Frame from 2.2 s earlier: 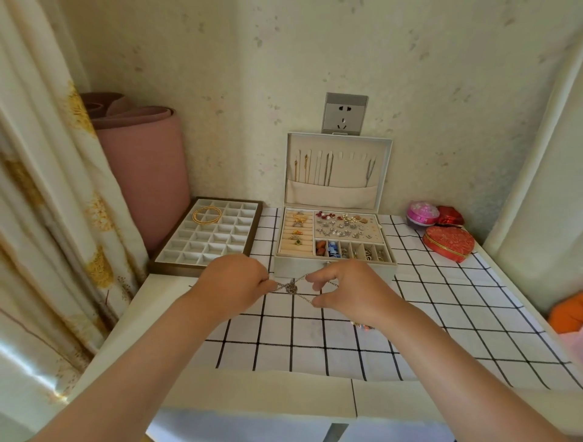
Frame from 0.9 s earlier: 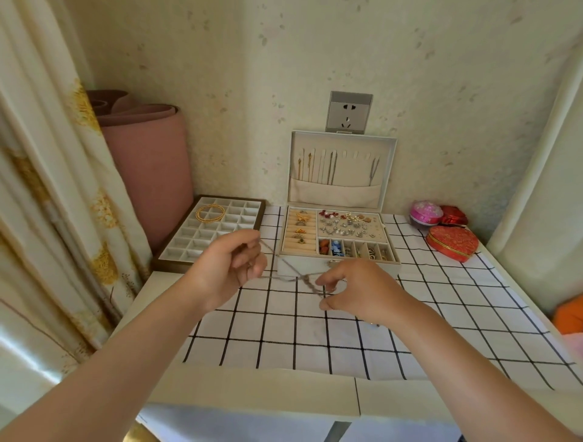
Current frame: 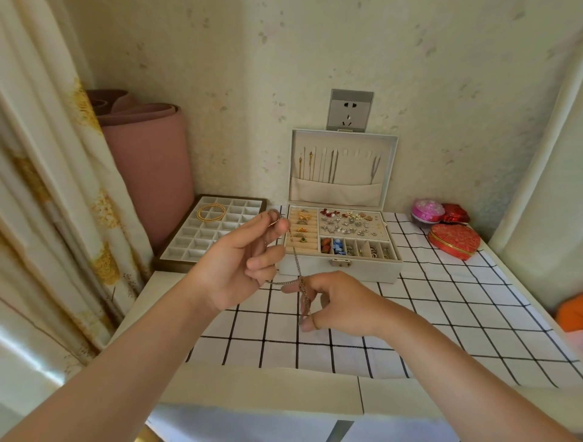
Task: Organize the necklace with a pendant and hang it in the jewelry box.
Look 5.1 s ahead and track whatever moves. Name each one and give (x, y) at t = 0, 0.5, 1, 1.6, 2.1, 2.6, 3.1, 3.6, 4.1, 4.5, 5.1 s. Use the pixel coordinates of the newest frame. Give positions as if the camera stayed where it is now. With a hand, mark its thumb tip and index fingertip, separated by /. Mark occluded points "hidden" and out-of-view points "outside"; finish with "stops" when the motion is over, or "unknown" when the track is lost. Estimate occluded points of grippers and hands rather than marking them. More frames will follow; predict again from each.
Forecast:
metal chain necklace with pendant charms: (302, 287) (294, 286) (287, 294) (292, 299) (293, 306) (296, 323) (298, 324) (305, 296) (315, 310) (321, 306) (317, 311)
left hand: (271, 220)/(276, 220) (260, 231)/(265, 227) (252, 265)/(264, 267) (251, 265)/(268, 269) (272, 287)/(288, 282) (264, 311)/(266, 299) (295, 319)/(295, 319) (287, 287)/(289, 293) (295, 280)/(299, 282) (304, 271)/(307, 274) (304, 270)/(308, 279)
right hand: (301, 326)/(300, 313) (316, 318)/(312, 310) (303, 292)/(300, 310) (315, 288)/(319, 308) (309, 319)/(305, 287) (311, 341)/(305, 304) (302, 330)/(296, 316) (305, 282)/(303, 295) (317, 279)/(313, 292) (317, 265)/(310, 282) (309, 272)/(307, 278)

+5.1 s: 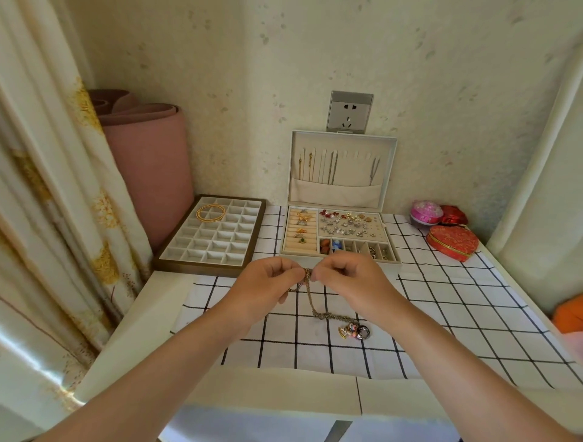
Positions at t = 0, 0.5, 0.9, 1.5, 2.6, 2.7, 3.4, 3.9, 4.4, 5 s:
metal chain necklace with pendant charms: (316, 312) (314, 314) (308, 311) (303, 307) (308, 319) (309, 320) (291, 294) (282, 272) (300, 267) (309, 283)
left hand: (303, 271)/(307, 279) (292, 275)/(292, 280) (289, 266)/(295, 270) (282, 270)/(289, 276) (283, 303)/(294, 304) (289, 308)/(294, 305) (266, 250)/(277, 257) (244, 255)/(254, 258) (247, 245)/(253, 253) (258, 249)/(262, 269)
right hand: (308, 272)/(307, 279) (302, 284)/(304, 290) (307, 273)/(300, 276) (297, 284)/(296, 284) (323, 320)/(336, 321) (325, 322)/(339, 322) (315, 316)/(310, 314) (329, 257)/(328, 252) (356, 250)/(340, 241) (362, 252)/(353, 245)

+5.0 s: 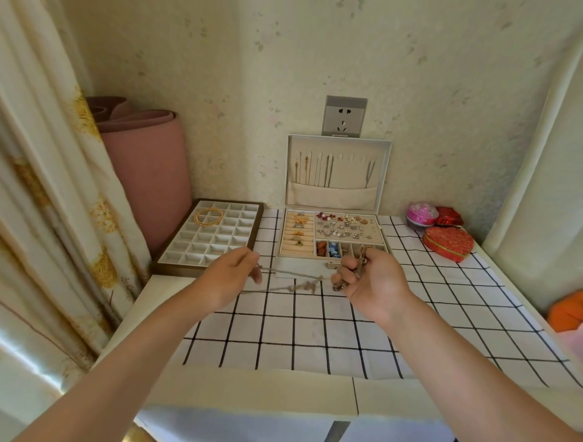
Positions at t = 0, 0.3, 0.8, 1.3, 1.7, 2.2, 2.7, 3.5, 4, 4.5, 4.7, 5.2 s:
metal chain necklace with pendant charms: (305, 285) (318, 296) (304, 309) (311, 319) (308, 313) (298, 287) (293, 285) (301, 288) (299, 288) (308, 303) (306, 303) (305, 308)
left hand: (255, 252)/(259, 272) (265, 280)/(246, 288) (239, 305)/(230, 309) (275, 311)/(281, 307) (301, 304)/(301, 309) (286, 287)/(289, 293) (281, 285)/(278, 294) (293, 291)/(276, 285) (297, 290)/(280, 285) (289, 274)/(288, 272) (281, 277)/(296, 280) (296, 271)/(301, 274)
right hand: (358, 254)/(348, 247) (357, 258)/(345, 257) (320, 281)/(338, 295) (324, 312)/(319, 312) (310, 325)/(314, 317) (326, 275)/(316, 287) (309, 282)/(322, 279) (306, 299)/(305, 271) (300, 286)/(298, 286) (307, 270)/(301, 276) (305, 271)/(301, 276) (304, 269)/(300, 272)

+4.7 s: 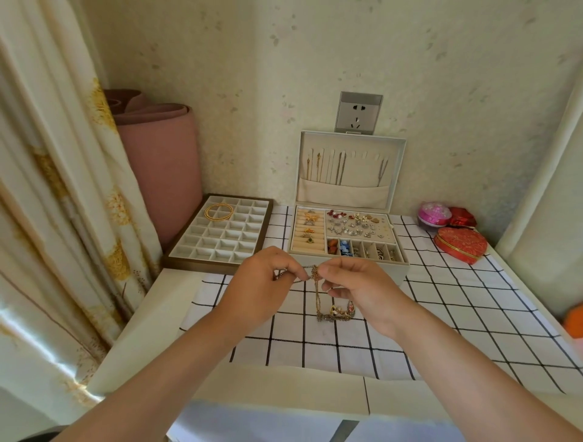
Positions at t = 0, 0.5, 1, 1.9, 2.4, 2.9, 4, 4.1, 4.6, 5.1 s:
metal chain necklace with pendant charms: (318, 301) (318, 306) (315, 309) (309, 293) (315, 287) (324, 295) (298, 312) (296, 312) (293, 282) (317, 271)
left hand: (293, 274)/(309, 277) (309, 269)/(313, 271) (311, 274)/(314, 282) (289, 255)/(296, 263) (289, 263)/(282, 283) (284, 247)/(268, 258) (274, 248)/(270, 265) (273, 251)/(269, 268) (238, 245)/(239, 254) (243, 252)/(233, 264)
right hand: (318, 269)/(314, 273) (317, 267)/(312, 269) (319, 268)/(311, 281) (333, 265)/(340, 273) (358, 238)/(359, 258) (339, 262)/(360, 265) (329, 301)/(304, 308) (318, 311)/(300, 306) (330, 270)/(327, 278) (360, 236)/(349, 241)

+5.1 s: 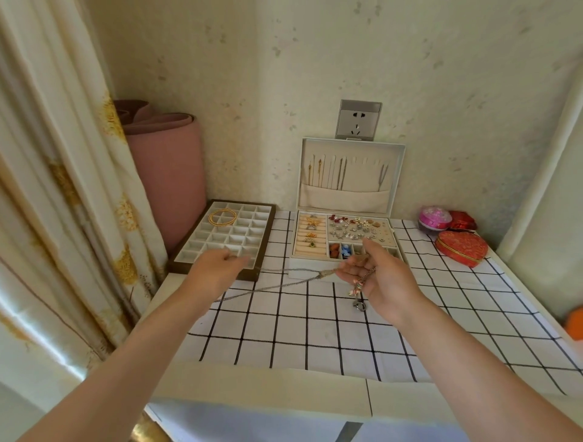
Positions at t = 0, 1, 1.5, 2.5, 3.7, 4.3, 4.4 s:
metal chain necklace with pendant charms: (319, 275) (303, 307) (304, 285) (311, 279) (316, 273) (317, 275) (315, 280)
left hand: (247, 257)/(237, 268) (297, 304)/(302, 294) (292, 280)/(299, 286) (292, 274)/(294, 280) (304, 270)/(298, 286) (295, 259)/(288, 282) (292, 256)/(284, 279)
right hand: (361, 240)/(350, 245) (311, 306)/(305, 302) (317, 281)/(312, 285) (321, 272)/(317, 282) (325, 266)/(322, 269) stops

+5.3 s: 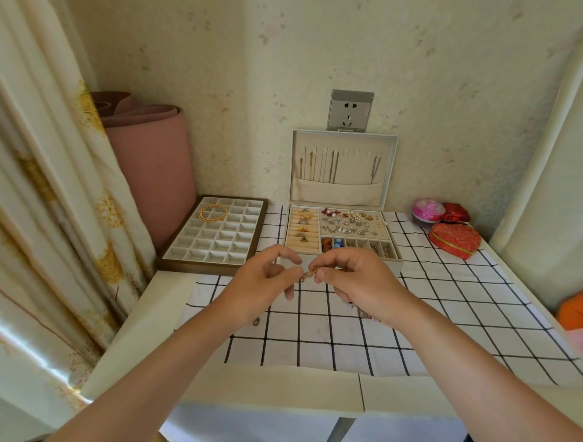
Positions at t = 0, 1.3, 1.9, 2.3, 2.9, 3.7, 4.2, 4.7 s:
metal chain necklace with pendant charms: (308, 274) (304, 276) (311, 283) (312, 278) (332, 302) (311, 268) (313, 268) (323, 288)
left hand: (300, 268)/(302, 266) (296, 262)/(301, 271) (298, 260)/(306, 260) (297, 266)/(306, 269) (297, 262)/(306, 272) (297, 255)/(311, 260) (309, 260)/(318, 267) (315, 259)/(316, 267)
right hand: (318, 270)/(309, 267) (310, 280)/(311, 288) (313, 269)/(308, 273) (316, 254)/(308, 264) (315, 255)/(312, 270) (315, 263)/(307, 259) (333, 264)/(323, 267) (315, 261)/(309, 264)

